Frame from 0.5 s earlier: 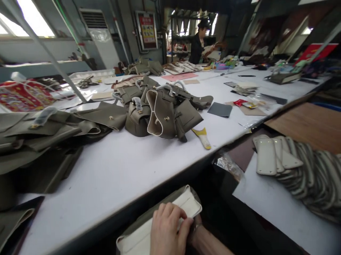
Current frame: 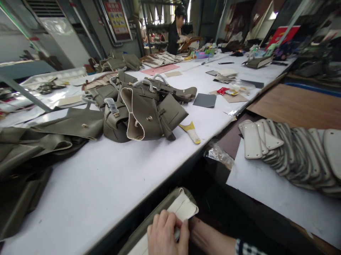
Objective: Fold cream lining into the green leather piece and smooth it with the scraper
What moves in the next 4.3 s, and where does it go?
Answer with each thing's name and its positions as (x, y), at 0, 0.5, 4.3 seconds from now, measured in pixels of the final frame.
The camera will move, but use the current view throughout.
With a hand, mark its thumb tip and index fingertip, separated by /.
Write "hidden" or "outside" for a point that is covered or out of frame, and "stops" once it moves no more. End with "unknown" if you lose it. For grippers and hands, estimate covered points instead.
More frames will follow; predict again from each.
green leather piece with cream lining: (159, 227) (153, 237) (169, 215)
left hand: (183, 219)/(180, 231) (180, 219)/(180, 230) (199, 176)/(200, 211)
right hand: (202, 242)/(183, 240) (194, 203)/(187, 212) unknown

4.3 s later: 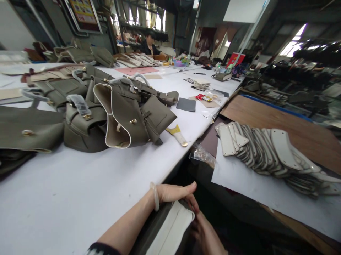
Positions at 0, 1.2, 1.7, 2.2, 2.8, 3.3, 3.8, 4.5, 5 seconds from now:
green leather piece with cream lining: (168, 232) (174, 226) (178, 215) (169, 236) (172, 229) (172, 229) (170, 233) stops
yellow scraper: (177, 135) (177, 135) (177, 134) (209, 161) (216, 218) (212, 216) (208, 215) (203, 226) (202, 228)
left hand: (194, 179)/(199, 216) (188, 241)/(187, 178) (196, 190)/(200, 205) (193, 237)/(199, 201) (196, 220)/(196, 195) (194, 186)/(200, 206) (198, 203)/(199, 207) (190, 221)/(196, 197) (190, 217)/(195, 192)

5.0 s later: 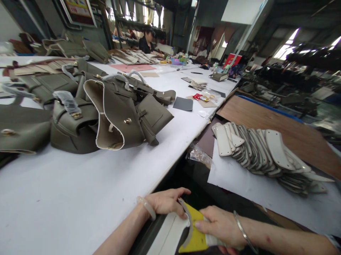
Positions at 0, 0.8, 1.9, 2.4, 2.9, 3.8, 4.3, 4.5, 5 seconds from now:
green leather piece with cream lining: (165, 237) (162, 240) (168, 245) (174, 231) (173, 240) (173, 231) (175, 234) (175, 238) outside
yellow scraper: (198, 231) (188, 236) (196, 210) (184, 202) (174, 195) (181, 194) (183, 195) (184, 199) (195, 219)
left hand: (186, 222)/(192, 194) (181, 220)/(190, 185) (173, 211)/(176, 203) (170, 211)/(174, 209) (173, 209)/(174, 224) (168, 209)/(163, 189) (172, 206)/(175, 192) (172, 207)/(174, 193) (174, 210)/(178, 202)
right hand: (199, 225)/(201, 233) (188, 226)/(190, 242) (186, 206)/(177, 210) unknown

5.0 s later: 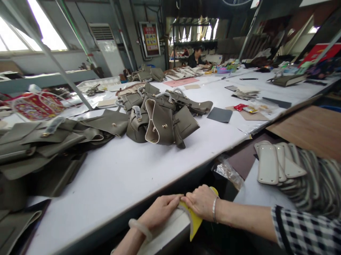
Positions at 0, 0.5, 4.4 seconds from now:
green leather piece with cream lining: (169, 232) (165, 227) (137, 249)
yellow scraper: (196, 212) (196, 193) (107, 235)
left hand: (181, 197)/(187, 196) (181, 197)/(183, 201) outside/(107, 254)
right hand: (183, 197)/(192, 204) (190, 185)/(185, 186) outside/(104, 248)

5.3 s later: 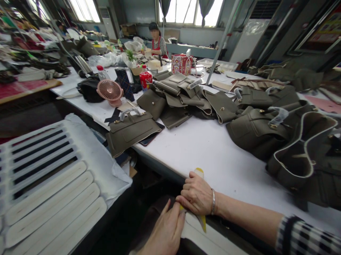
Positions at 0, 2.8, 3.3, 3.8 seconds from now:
green leather piece with cream lining: (205, 238) (231, 251) (239, 252) outside
yellow scraper: (197, 202) hidden (196, 246) outside
left hand: (186, 215)/(189, 210) (182, 187)/(191, 190) (200, 196)/(206, 208) (182, 194)/(192, 190)

